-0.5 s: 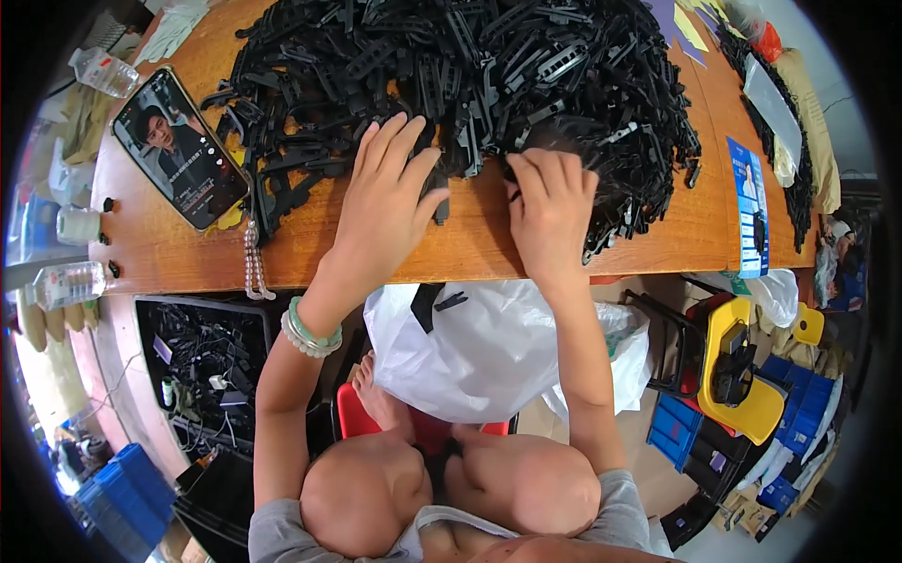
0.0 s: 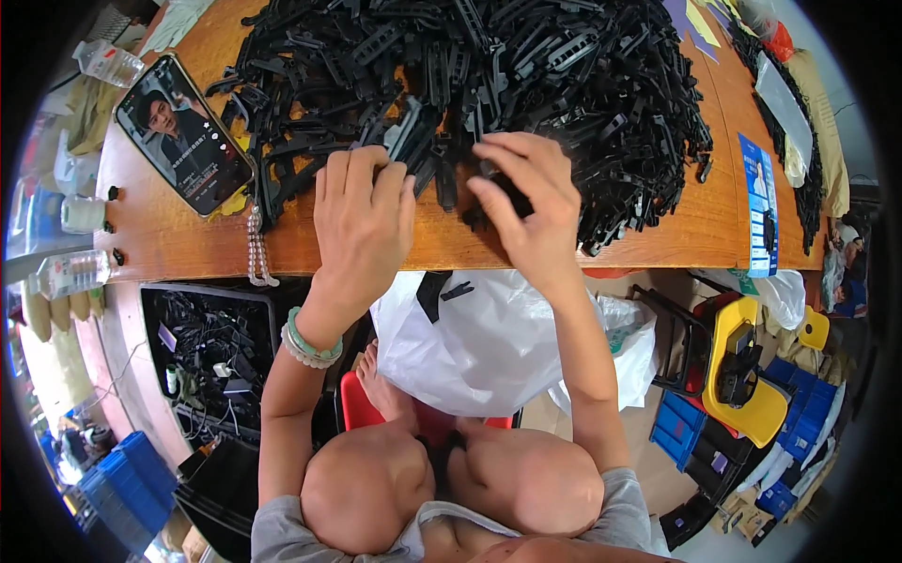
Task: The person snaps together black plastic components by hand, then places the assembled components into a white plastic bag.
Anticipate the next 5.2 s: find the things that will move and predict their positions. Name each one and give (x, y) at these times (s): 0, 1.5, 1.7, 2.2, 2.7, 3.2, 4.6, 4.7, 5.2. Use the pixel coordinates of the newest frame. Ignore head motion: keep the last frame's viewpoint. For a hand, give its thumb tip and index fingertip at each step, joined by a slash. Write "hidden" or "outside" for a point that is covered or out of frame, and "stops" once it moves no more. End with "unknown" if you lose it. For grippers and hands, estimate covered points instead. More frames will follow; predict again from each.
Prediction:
black plastic housing: hidden (481, 245) (487, 253) (483, 276) (446, 307) hidden hidden hidden hidden
thin black plastic lever: (505, 191) (500, 277) (508, 273) (495, 290) hidden hidden hidden hidden hidden
black plastic housing: hidden (420, 184) (420, 184) (420, 184) (420, 184) (424, 187) (474, 281) (475, 280) hidden
thin black plastic lever: hidden (476, 202) (476, 202) (476, 202) (476, 202) (466, 199) (497, 289) (497, 285) hidden
left hand: (406, 190)/(399, 167) (453, 256)/(479, 244) (466, 277)/(483, 244) (465, 303)/(476, 261) (460, 303)/(459, 276) (418, 206)/(405, 194) (466, 307)/(473, 259) (469, 305)/(475, 260) (449, 212)/(435, 195)
right hand: (483, 181)/(485, 152) (503, 286)/(506, 269) (499, 284)/(501, 264) (479, 299)/(494, 256) (491, 312)/(489, 281) (475, 221)/(479, 199) (478, 298)/(487, 255) (479, 295)/(490, 257) (493, 236)/(495, 218)

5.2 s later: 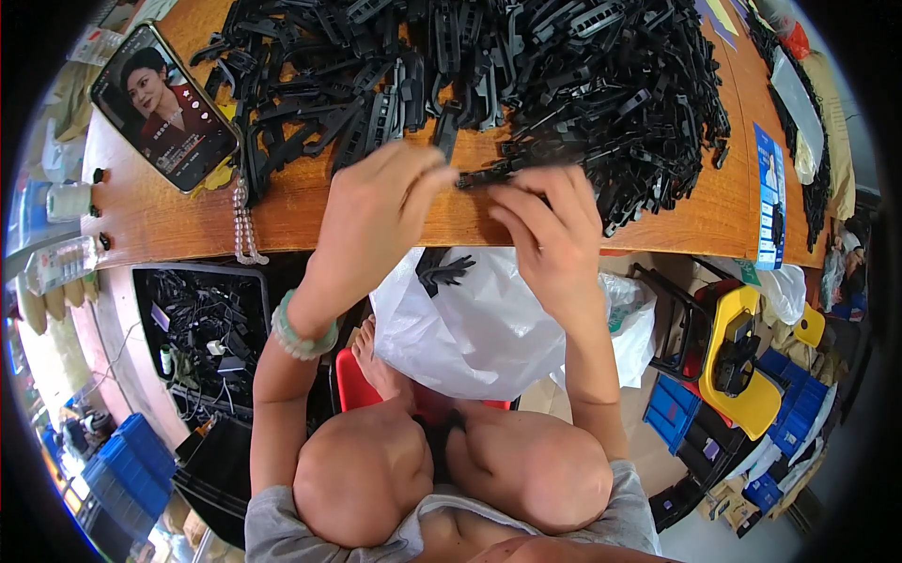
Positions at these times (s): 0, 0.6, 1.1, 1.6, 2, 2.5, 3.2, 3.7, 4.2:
black plastic housing: (445, 135) (436, 154) (378, 179) (422, 174) (473, 214) (485, 251) hidden hidden hidden
thin black plastic lever: (486, 176) (467, 194) (475, 151) (455, 227) (474, 246) (502, 262) hidden hidden hidden
white plastic bag: (468, 327) (468, 327) (468, 327) (468, 327) (468, 327) (468, 327) (492, 322) (424, 313) (424, 325)
left hand: (453, 184)/(438, 164) (433, 170)/(417, 160) (383, 186)/(370, 159) (394, 179)/(414, 165) (443, 225)/(454, 206) (465, 274)/(473, 230) (450, 345)/(446, 310) (317, 280)/(303, 230) (377, 163)/(360, 145)
right hand: (499, 211)/(503, 191) (504, 182)/(497, 169) (488, 189)/(485, 161) (471, 236)/(468, 216) (483, 245)/(491, 235) (482, 269)/(499, 224) (642, 291)/(627, 280) (528, 320)/(524, 285) (539, 216)/(538, 186)

